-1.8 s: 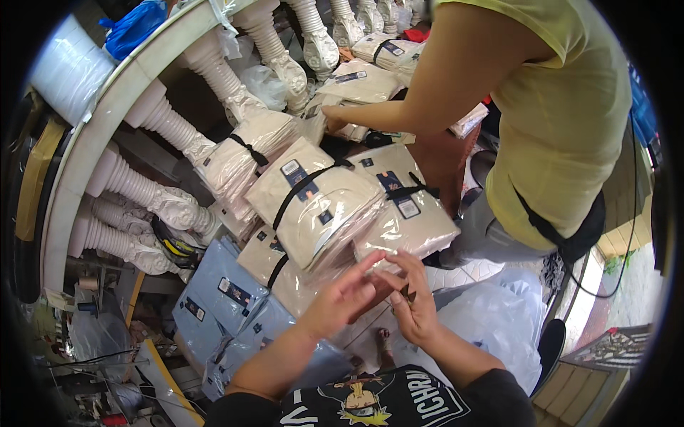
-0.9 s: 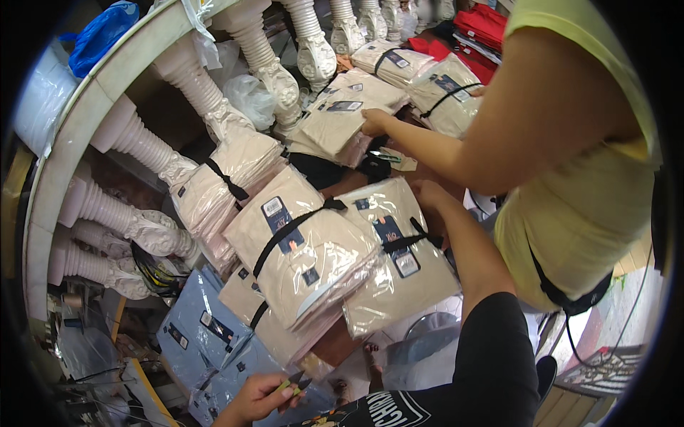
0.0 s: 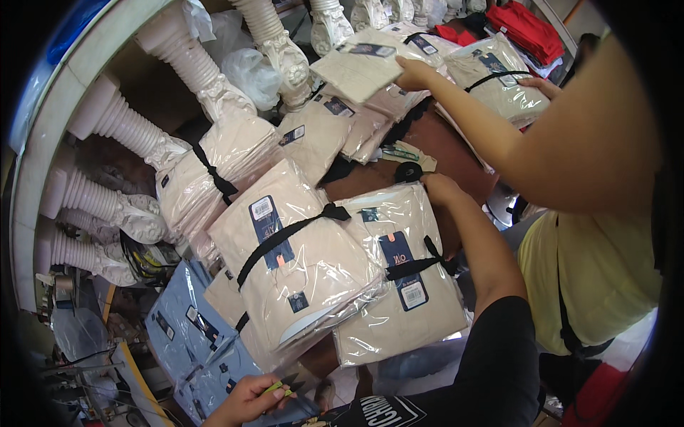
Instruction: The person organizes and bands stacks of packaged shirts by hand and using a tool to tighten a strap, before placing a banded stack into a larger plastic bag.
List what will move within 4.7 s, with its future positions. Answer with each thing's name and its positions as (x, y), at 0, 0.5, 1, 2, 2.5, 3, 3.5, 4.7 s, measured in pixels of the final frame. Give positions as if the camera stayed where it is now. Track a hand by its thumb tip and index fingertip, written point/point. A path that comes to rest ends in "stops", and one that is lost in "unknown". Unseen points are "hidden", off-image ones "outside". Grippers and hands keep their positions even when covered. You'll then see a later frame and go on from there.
yellow-green thread snips: (283, 388) (278, 402) (253, 397) (259, 391) (237, 386) (192, 411) (225, 408) (307, 372)
roll of black strap: (408, 173) (415, 173) (435, 178) (305, 378) (347, 339) (327, 351) (333, 346) (333, 346)
stack of packaged blue shirts: (233, 382) (233, 382) (233, 382) (233, 382) (233, 382) (233, 382) (233, 382) (275, 377)
left hand: (279, 391)/(289, 394) (277, 402)/(286, 406) (252, 407)/(262, 406) (278, 404)/(280, 389) (248, 390)/(253, 384) (204, 415)/(209, 411) (239, 420)/(241, 412) (231, 391)/(237, 386)
right hand: (419, 196)/(424, 190) (422, 187)/(416, 166) (429, 187)/(447, 172) (305, 381)/(321, 361) (341, 335)/(356, 330) (328, 357)/(346, 343) (222, 420)/(218, 407) (302, 368)/(308, 368)

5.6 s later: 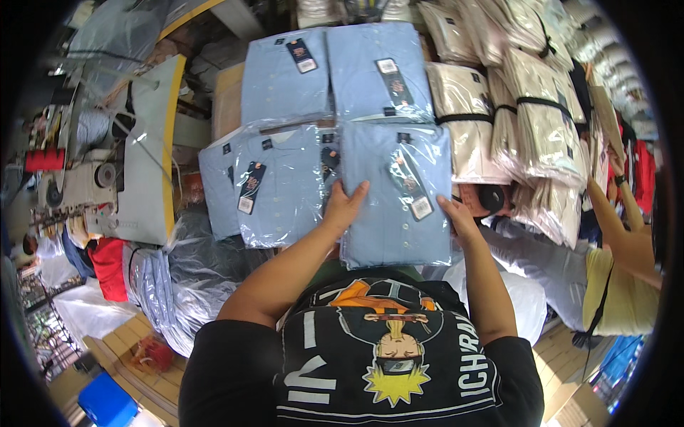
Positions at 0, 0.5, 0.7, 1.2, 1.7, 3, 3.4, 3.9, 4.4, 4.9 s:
yellow-green thread snips: (454, 199) (438, 229) (451, 225) (457, 228) (467, 198) (437, 211) (441, 210) (441, 206) (455, 200) (468, 195)
stack of packaged blue shirts: (395, 194) (377, 190) (373, 189) (373, 190) (377, 189) (366, 200) (369, 199) (370, 194) (384, 191) (384, 191)
left hand: (365, 184)/(350, 182) (352, 177)/(350, 178) (347, 176)/(347, 180) (352, 177)/(349, 179) (348, 177)/(349, 181) (368, 178)/(377, 180) (371, 176)/(378, 178) (357, 164)/(362, 163) (313, 178)/(309, 176) (292, 188)/(291, 185)
right hand: (439, 198)/(433, 205) (428, 232)/(433, 227) (450, 223)/(449, 225) (457, 231)/(464, 225) (467, 200)/(466, 191) (422, 216)/(408, 208) (426, 215)/(410, 207) (428, 208)/(412, 204) (426, 190)/(422, 208) (461, 206)/(465, 194)

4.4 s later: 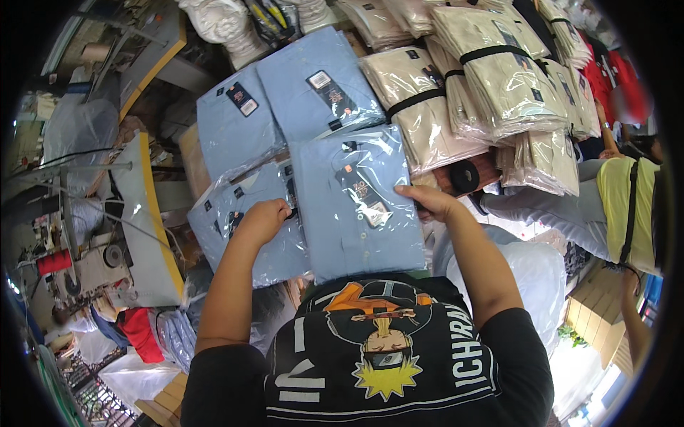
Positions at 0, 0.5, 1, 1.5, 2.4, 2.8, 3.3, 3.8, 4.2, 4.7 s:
yellow-green thread snips: (434, 188) (448, 178) (464, 172) (464, 173) (435, 178) (460, 171) (466, 171) (473, 171) (433, 182) (438, 180)
roll of black strap: (464, 176) (460, 168) (457, 174) (473, 177) (460, 169) (465, 171) (469, 175) (483, 171) (492, 180) (492, 180)
left hand: (287, 211)/(284, 211) (269, 228)/(270, 224) (259, 226)/(259, 219) (233, 231)/(228, 233) (165, 196)/(161, 193) (370, 183)/(369, 171) (360, 187)/(360, 175) (361, 186)/(364, 176) (261, 175)/(262, 167) (201, 197)/(201, 184)
right hand: (399, 189)/(402, 207) (443, 191)/(445, 177) (465, 193)/(458, 172) (456, 183)/(469, 167) (439, 185)/(437, 171) (456, 176)/(457, 162) (462, 192)/(466, 159) (465, 172)/(482, 163) (430, 188)/(433, 178) (435, 183)/(436, 176)

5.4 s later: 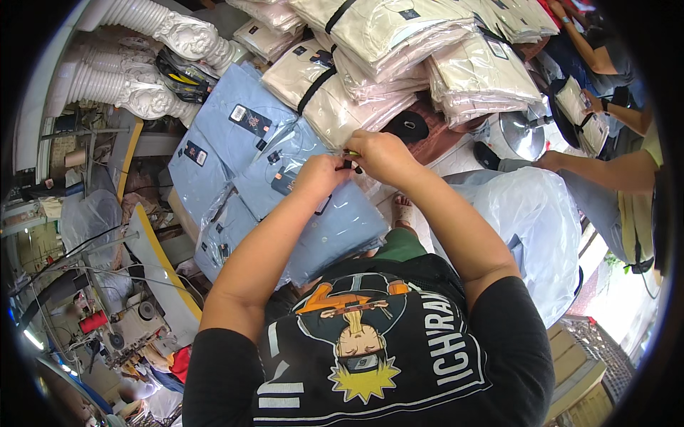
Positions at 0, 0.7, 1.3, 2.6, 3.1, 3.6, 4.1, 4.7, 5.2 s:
yellow-green thread snips: (352, 154) (370, 158) (375, 165) (366, 171) (377, 169) (367, 168) (364, 170) stops
left hand: (348, 174)/(344, 170) (345, 176)/(339, 174) (339, 172)/(339, 168) (337, 177)/(333, 175) (317, 177)/(313, 176) (311, 170)/(304, 169) (335, 175)/(333, 170) (331, 163)/(329, 164) (343, 169)/(343, 167)
right hand: (354, 157)/(354, 151) (355, 164)/(357, 165) (355, 174)/(360, 169) (350, 182)/(353, 184) (361, 173)/(356, 179) (356, 178)/(356, 174) (355, 178)/(355, 173) (358, 183)/(360, 178) (357, 183)/(359, 178)

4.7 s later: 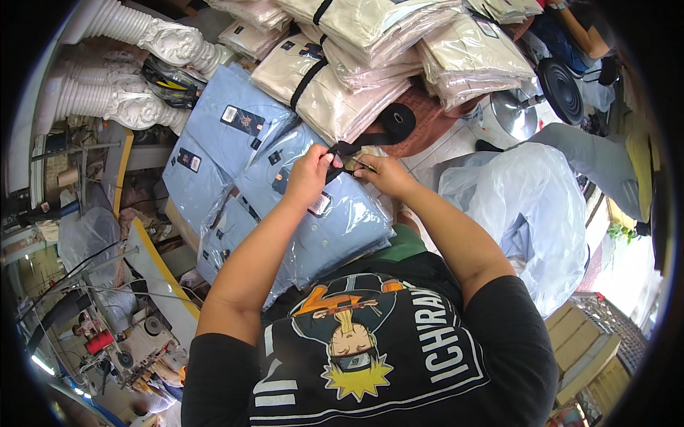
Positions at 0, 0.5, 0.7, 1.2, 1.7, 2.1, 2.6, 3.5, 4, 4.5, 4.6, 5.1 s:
yellow-green thread snips: (364, 164) (363, 164) (366, 155) (396, 161) (369, 152) (367, 152) (387, 142) (362, 162) (355, 162) (365, 149) (371, 146) (385, 141)
left hand: (330, 156)/(328, 157) (343, 161)/(343, 159) (353, 175)/(354, 167) (357, 169)/(350, 163) (355, 171)/(346, 167) (356, 170)/(349, 163) (345, 164)/(345, 155) (337, 166)/(332, 163) (318, 165)/(318, 165) (343, 171)/(348, 163) stops
right hand: (359, 174)/(360, 169) (358, 175)/(359, 170) (360, 165)/(361, 165) (391, 172)/(393, 175) (363, 166)/(361, 165) (362, 164)/(362, 164) (367, 149)/(373, 147) (355, 168)/(358, 164) (356, 171)/(356, 165) (356, 149)/(355, 155) (361, 148)/(360, 152) (370, 147)/(370, 146)

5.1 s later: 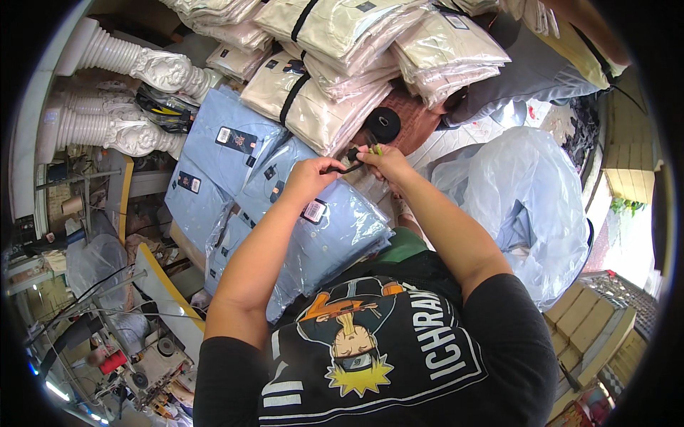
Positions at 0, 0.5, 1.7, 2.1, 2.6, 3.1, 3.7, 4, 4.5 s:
yellow-green thread snips: (373, 145) (382, 139) (348, 158) (347, 166) (349, 169) (355, 171) (348, 166) (345, 160) (365, 167)
left hand: (338, 177)/(340, 169) (339, 177)/(341, 170) (334, 170)/(334, 167) (332, 174)/(334, 167) (329, 172)/(328, 167) (309, 167)/(305, 167) (298, 177)/(294, 175) (335, 175)/(336, 164) (344, 158)/(343, 155)
right hand: (359, 153)/(359, 152) (371, 147)/(376, 144) (340, 173)/(342, 170) (340, 179)/(343, 170) (342, 174)/(344, 168) (354, 177)/(357, 172) (356, 175)/(354, 171) (347, 169)/(345, 161) (360, 176)/(365, 168)

